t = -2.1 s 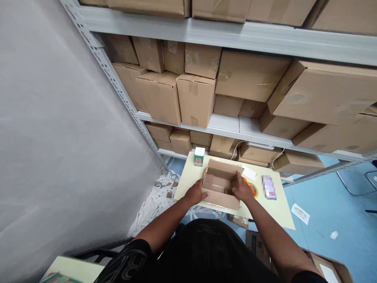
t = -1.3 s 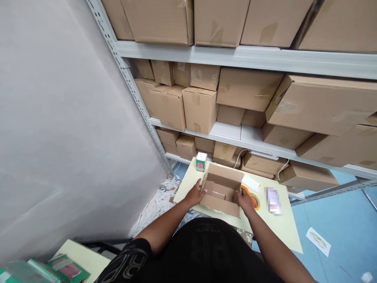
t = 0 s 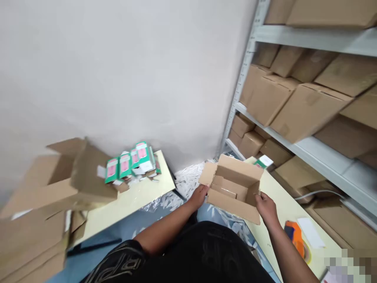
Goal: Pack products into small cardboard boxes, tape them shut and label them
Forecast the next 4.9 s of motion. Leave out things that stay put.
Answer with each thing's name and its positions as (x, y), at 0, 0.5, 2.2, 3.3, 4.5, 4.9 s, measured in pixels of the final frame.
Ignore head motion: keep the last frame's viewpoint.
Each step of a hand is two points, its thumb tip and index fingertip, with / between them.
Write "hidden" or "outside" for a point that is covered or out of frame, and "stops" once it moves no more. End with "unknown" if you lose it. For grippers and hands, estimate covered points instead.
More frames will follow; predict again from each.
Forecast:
small brown cardboard box: (234, 189) (189, 199) (124, 208) (115, 219) (259, 201) (256, 200)
crumpled white paper wad: hidden hidden hidden (100, 218) (253, 190) (252, 187)
left hand: (208, 184)/(212, 191) (154, 215)/(166, 212) unknown
right hand: (255, 194)/(252, 197) (210, 191)/(209, 191) (140, 194)/(144, 199) (149, 208)/(151, 214) (280, 218)/(275, 220) (280, 215)/(274, 216)

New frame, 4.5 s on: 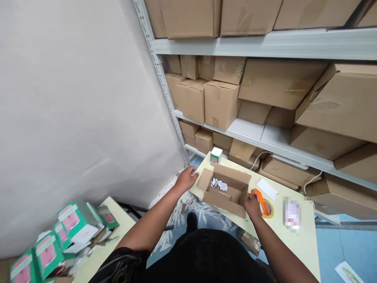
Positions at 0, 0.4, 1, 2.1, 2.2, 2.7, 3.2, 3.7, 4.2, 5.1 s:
small brown cardboard box: (227, 191) (225, 192) (224, 183) (225, 190) (225, 190) (203, 212) outside outside outside outside
green and pink product box: (216, 156) (218, 153) (215, 151) (224, 191) (224, 192) (202, 211) (138, 266) outside outside outside
crumpled white paper wad: (219, 185) (218, 181) (219, 173) (220, 177) (218, 178) (188, 204) outside outside outside outside
left hand: (197, 173)/(197, 170) (222, 153)/(215, 149) (206, 145)/(201, 142) (208, 183)/(211, 177) (206, 184)/(209, 181) (178, 227)/(181, 216) outside outside unknown
right hand: (246, 196)/(244, 200) (244, 194)/(242, 196) (244, 182)/(243, 183) (240, 198)/(240, 198) (241, 197)/(240, 200) (221, 203)/(222, 208) (150, 249)/(158, 252) outside outside outside

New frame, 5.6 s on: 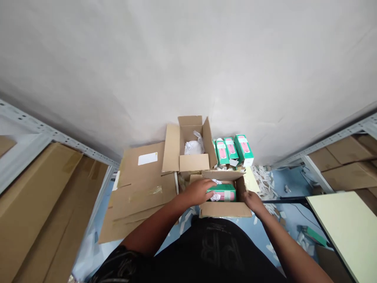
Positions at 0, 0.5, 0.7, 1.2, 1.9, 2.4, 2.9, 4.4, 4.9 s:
small brown cardboard box: (223, 194) (257, 210) (288, 221) outside outside outside outside outside outside
green and pink product box: (221, 193) (250, 205) (279, 214) (365, 250) outside outside hidden hidden hidden
crumpled white paper wad: (216, 182) (246, 189) (276, 198) (363, 233) outside outside hidden hidden hidden
small crumpled white paper wad: (215, 196) (245, 206) (274, 214) (357, 247) outside hidden hidden hidden hidden
left hand: (213, 192)/(217, 187) (231, 197)/(229, 190) (263, 201)/(259, 194) (360, 227)/(345, 222) outside outside outside outside (358, 205)/(353, 210)
right hand: (244, 193)/(244, 199) (278, 220)/(275, 227) (307, 238)/(302, 244) outside outside outside outside outside outside

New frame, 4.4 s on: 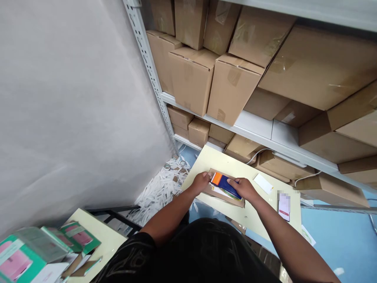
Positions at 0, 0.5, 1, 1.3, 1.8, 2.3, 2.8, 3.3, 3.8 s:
small brown cardboard box: (226, 189) (225, 189) (226, 188) (225, 187) (226, 187) (226, 186) (226, 187) (226, 187) (229, 182)
orange and blue tape dispenser: (226, 186) (230, 187) (229, 186) (235, 188) (275, 208) (258, 214) (260, 199) (263, 201) (261, 198)
left hand: (211, 173)/(210, 179) (204, 176)/(204, 182) (211, 174)/(209, 167) stops
right hand: (228, 179)/(234, 190) (228, 181)/(233, 187) (227, 180)/(234, 186) (234, 181)/(239, 188) (270, 198)/(280, 210) (260, 201)/(260, 211) (251, 206)/(256, 198) (242, 184)/(241, 188) (253, 203)/(256, 201)

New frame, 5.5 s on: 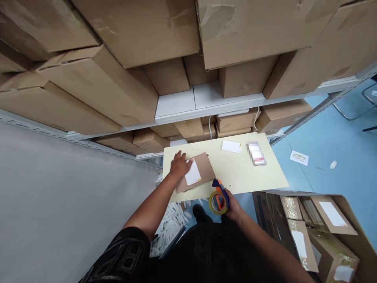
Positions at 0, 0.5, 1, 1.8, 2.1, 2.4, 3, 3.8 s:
small brown cardboard box: (195, 172) (192, 175) (194, 168) (195, 169) (199, 168) (193, 173) (195, 163) (186, 167)
orange and blue tape dispenser: (219, 198) (214, 173) (218, 204) (226, 180) (221, 187) (218, 170) (219, 189) (216, 176)
left hand: (194, 161)/(189, 155) (193, 198)/(187, 175) (201, 186)/(188, 169) (204, 183)/(197, 163) (210, 187)/(200, 166) (197, 201)/(200, 175) (209, 179)/(201, 163) (199, 188)/(197, 166)
right hand: (224, 188)/(217, 193) (216, 165)/(213, 171) (222, 193)/(215, 199) (228, 172)/(223, 177) (227, 181)/(219, 183) (220, 162)/(217, 168) (224, 181)/(217, 184) (218, 168)/(214, 172)

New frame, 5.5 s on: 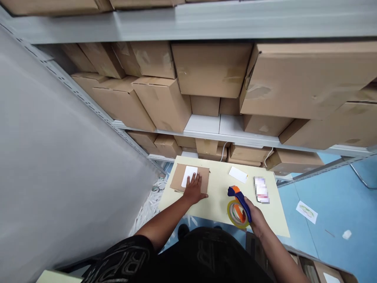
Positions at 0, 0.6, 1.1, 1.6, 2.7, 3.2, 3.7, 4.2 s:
small brown cardboard box: (190, 179) (196, 181) (198, 184) (202, 187) (199, 189) (196, 189) stops
orange and blue tape dispenser: (239, 208) (228, 122) stops
left hand: (208, 195)/(202, 176) (186, 195)/(186, 186) (177, 197)/(176, 185) (178, 200)/(182, 187) (198, 180)/(201, 178) (231, 175)/(233, 175) stops
right hand: (243, 198)/(238, 204) (225, 126)/(236, 127) (222, 170)/(222, 172) (216, 195)/(213, 199) (230, 197)/(227, 203) (243, 206)/(240, 211) (246, 209)/(243, 214) (243, 207)/(240, 213)

